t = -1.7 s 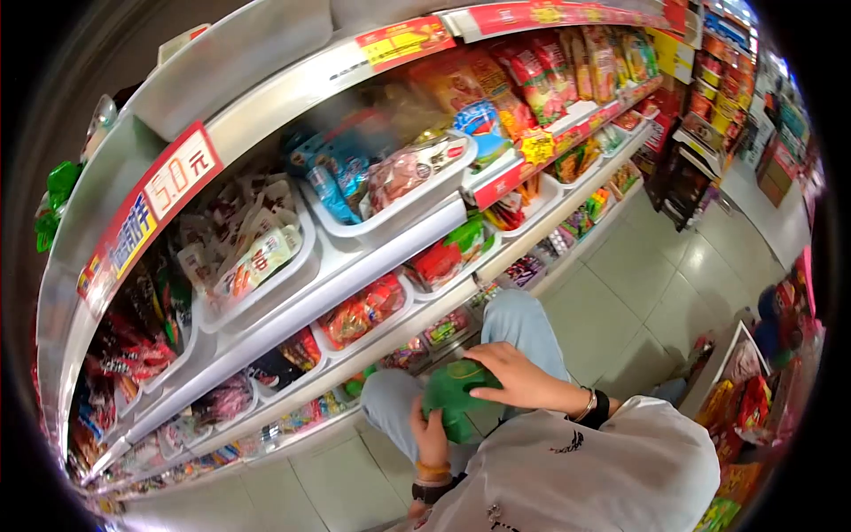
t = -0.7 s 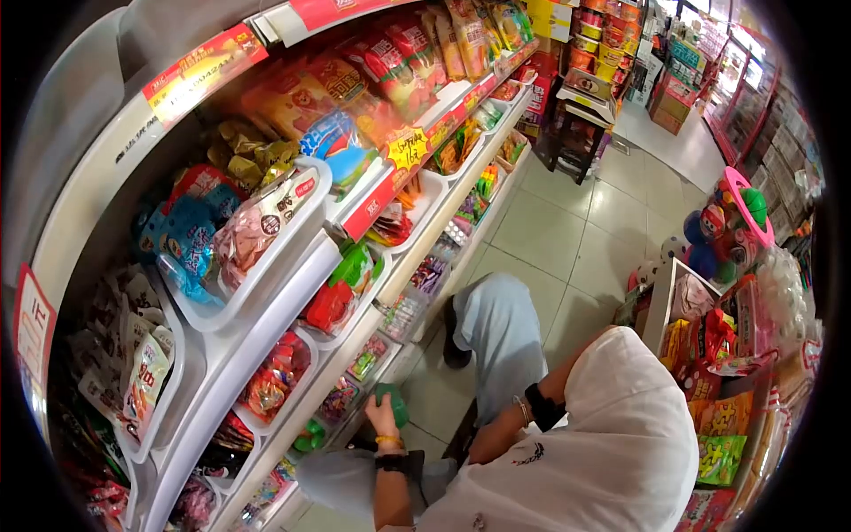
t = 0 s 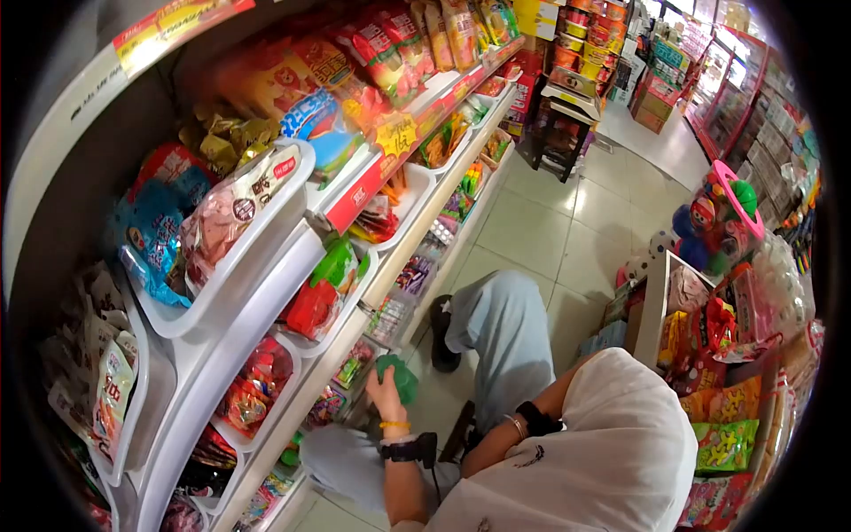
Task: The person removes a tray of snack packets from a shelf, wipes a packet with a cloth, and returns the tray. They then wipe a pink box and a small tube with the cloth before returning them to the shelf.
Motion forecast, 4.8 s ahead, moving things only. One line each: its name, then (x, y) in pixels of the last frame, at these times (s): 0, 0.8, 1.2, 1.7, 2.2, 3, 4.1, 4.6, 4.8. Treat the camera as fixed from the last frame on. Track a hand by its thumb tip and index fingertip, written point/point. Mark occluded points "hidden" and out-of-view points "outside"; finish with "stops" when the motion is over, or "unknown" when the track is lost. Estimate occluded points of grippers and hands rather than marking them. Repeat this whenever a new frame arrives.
green cloth: (396, 378) (390, 387) (401, 401) (400, 399) (377, 393) (363, 393) (391, 389) (406, 392) (386, 376)
left hand: (389, 365)/(392, 367) (393, 388)/(381, 396) (397, 401)/(386, 404) (370, 405)/(368, 405) (326, 419)/(345, 410) (306, 432)/(319, 416) (355, 416)/(361, 419) (388, 389)/(385, 389) (375, 389)/(375, 392)
right hand: (487, 479)/(473, 488) (401, 382)/(377, 374) (416, 393)/(391, 387) (416, 378)/(399, 371) (405, 351)/(388, 347) (410, 328)/(397, 325) (396, 348)/(400, 358) (388, 380)/(388, 373) (394, 381)/(385, 374)

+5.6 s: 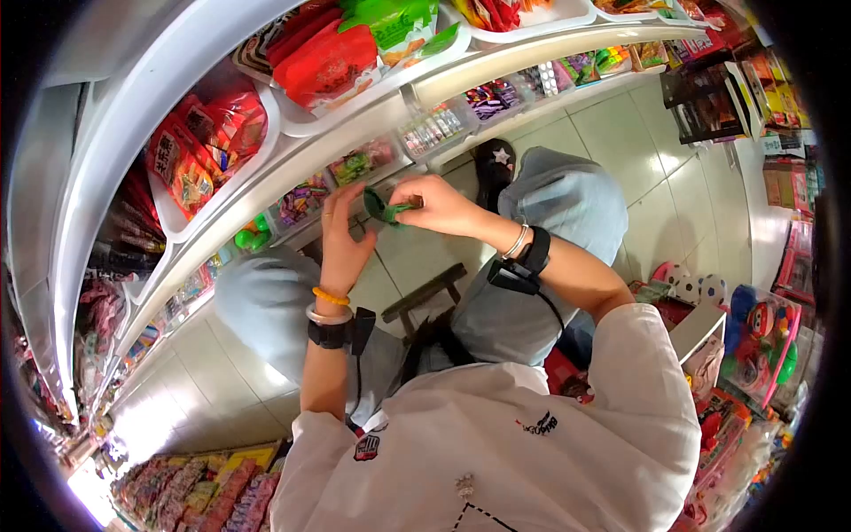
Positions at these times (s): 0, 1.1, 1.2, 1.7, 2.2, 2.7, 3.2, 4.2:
green cloth: (383, 207) (410, 237) (403, 230) (400, 247) (375, 224) (387, 231) (344, 203) (390, 171)
left hand: (367, 228)/(366, 188) (399, 267)/(410, 211) (389, 264)/(391, 200) (387, 300)/(394, 208) (340, 267)/(329, 191) (358, 228)/(363, 219) (358, 221)/(350, 217) (343, 158)/(342, 144)
right hand: (397, 219)/(397, 207) (407, 180)/(400, 174) (418, 168)/(409, 156) (400, 207)/(389, 215) (425, 171)/(372, 196) (391, 232)/(375, 232) (400, 188)/(400, 204) (403, 145)/(381, 154)

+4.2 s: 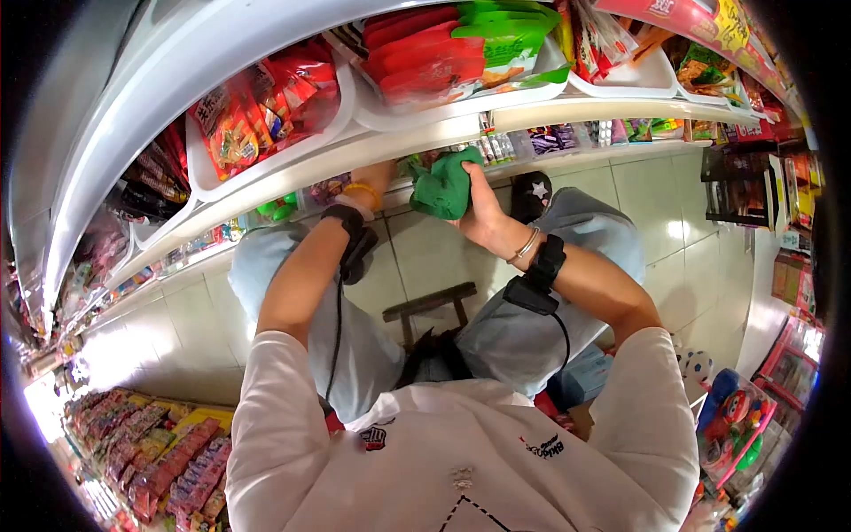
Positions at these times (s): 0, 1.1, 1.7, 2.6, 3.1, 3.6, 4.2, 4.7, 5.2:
green cloth: (444, 185) (440, 177) (448, 162) (458, 154) (464, 156) (469, 157) (471, 159) (477, 161) (468, 163)
small pink box: hidden (417, 192) (405, 206) (402, 194) (405, 194) stops
left hand: (394, 154)/(395, 139) (409, 205)/(410, 184) (387, 227)/(389, 180) (382, 223)/(353, 172) (383, 222)/(355, 177) (385, 222)/(357, 177) (388, 221)/(362, 175) (395, 218)/(387, 186) (395, 211)/(387, 181)
right hand: (464, 162)/(439, 165) (439, 180)/(426, 175) (419, 219)/(421, 171) (424, 215)/(429, 166) (426, 218)/(431, 167) (430, 219)/(429, 176) (432, 220)/(432, 177) (439, 220)/(436, 186) (428, 222)/(432, 184)

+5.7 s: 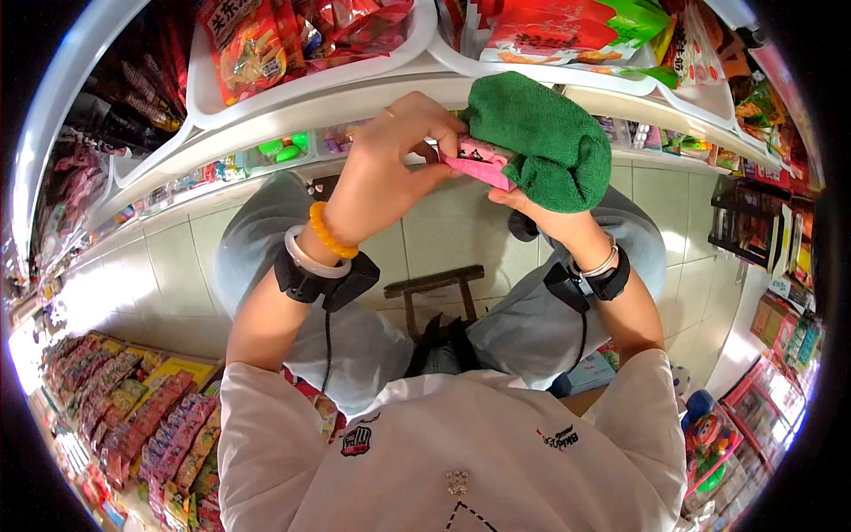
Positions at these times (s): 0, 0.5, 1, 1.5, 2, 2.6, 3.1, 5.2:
green cloth: (544, 137) (487, 188) (476, 222) (498, 208) (496, 194) (492, 180) (493, 203) (463, 217)
small pink box: (480, 162) (462, 205) hidden hidden hidden hidden hidden hidden
left hand: (455, 168)/(451, 149) (461, 225)/(450, 214) (461, 138)/(450, 128) (432, 104)/(421, 87) (462, 142)/(477, 128) (422, 159)/(443, 130) (461, 245)/(482, 206) unknown
right hand: (480, 205)/(497, 160) (471, 193)/(467, 196) (470, 214)/(462, 212) (490, 200)/(480, 197) (491, 186)/(479, 182) (489, 167)/(480, 162) (493, 187)/(483, 182) (476, 189)/(469, 193)

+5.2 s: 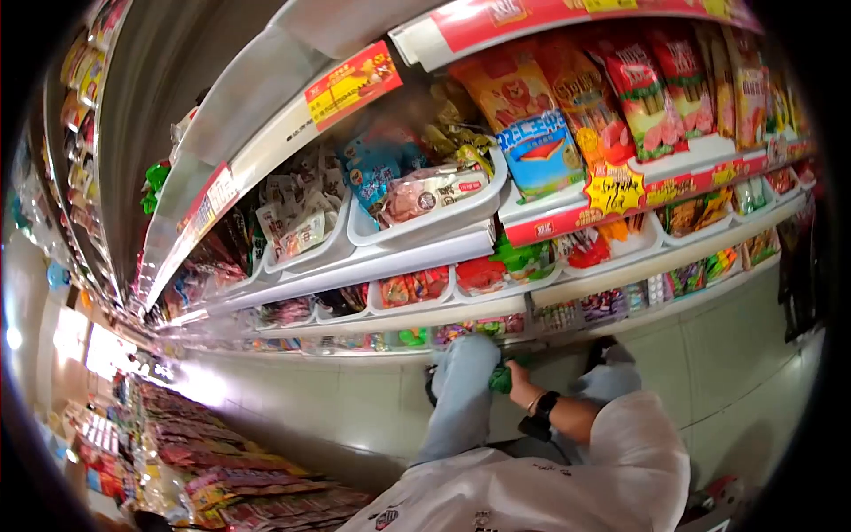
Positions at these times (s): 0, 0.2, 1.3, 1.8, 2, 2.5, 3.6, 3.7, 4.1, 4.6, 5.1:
green cloth: (501, 379) (496, 377) (501, 362) (507, 369) (504, 371) (503, 369) (502, 393) (502, 393) (501, 383) (523, 390) (524, 394)
right hand: (508, 362)/(506, 366) (501, 360)/(497, 364) (498, 351)/(499, 351) (503, 359)/(504, 361) (499, 359)/(507, 360) (500, 361)/(501, 362) (505, 404)/(508, 397) (503, 405)/(505, 399) (500, 389)/(498, 386) (512, 408)/(516, 396) (517, 413)/(520, 403)

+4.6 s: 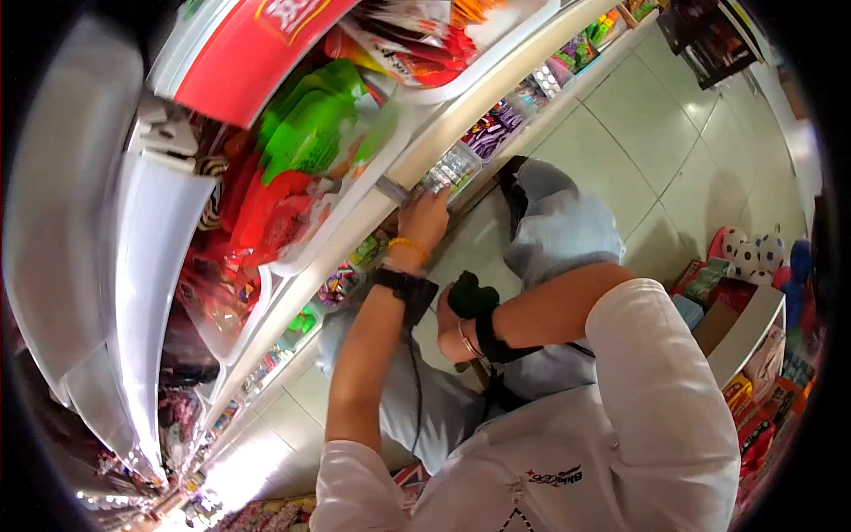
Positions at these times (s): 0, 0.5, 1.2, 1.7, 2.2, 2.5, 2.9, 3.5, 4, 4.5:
green cloth: (471, 298) (476, 302) (467, 304) (434, 293) (394, 252) (379, 272) (387, 299) (388, 263) (375, 273) (380, 270)
small white and green candy tube: hidden hidden hidden (408, 257) (361, 298) (364, 303) (381, 308) (349, 294) (358, 285) (357, 281)
left hand: (440, 210)/(443, 193) (453, 182)/(449, 183) (447, 190)/(439, 185) (389, 262)/(405, 265) (349, 305)/(375, 307) (352, 301)/(379, 307) (370, 287)/(393, 302) (332, 281)/(366, 285) (349, 284)/(364, 280) (355, 293)/(343, 283)
right hand: (477, 332)/(468, 310) (488, 334)/(479, 315) (478, 332)/(469, 319) (453, 308)/(450, 287) (382, 237)/(387, 219) (364, 274)/(362, 244) (369, 301)/(366, 280) (369, 251)/(371, 237) (359, 272)/(357, 246) (367, 279)/(358, 246)

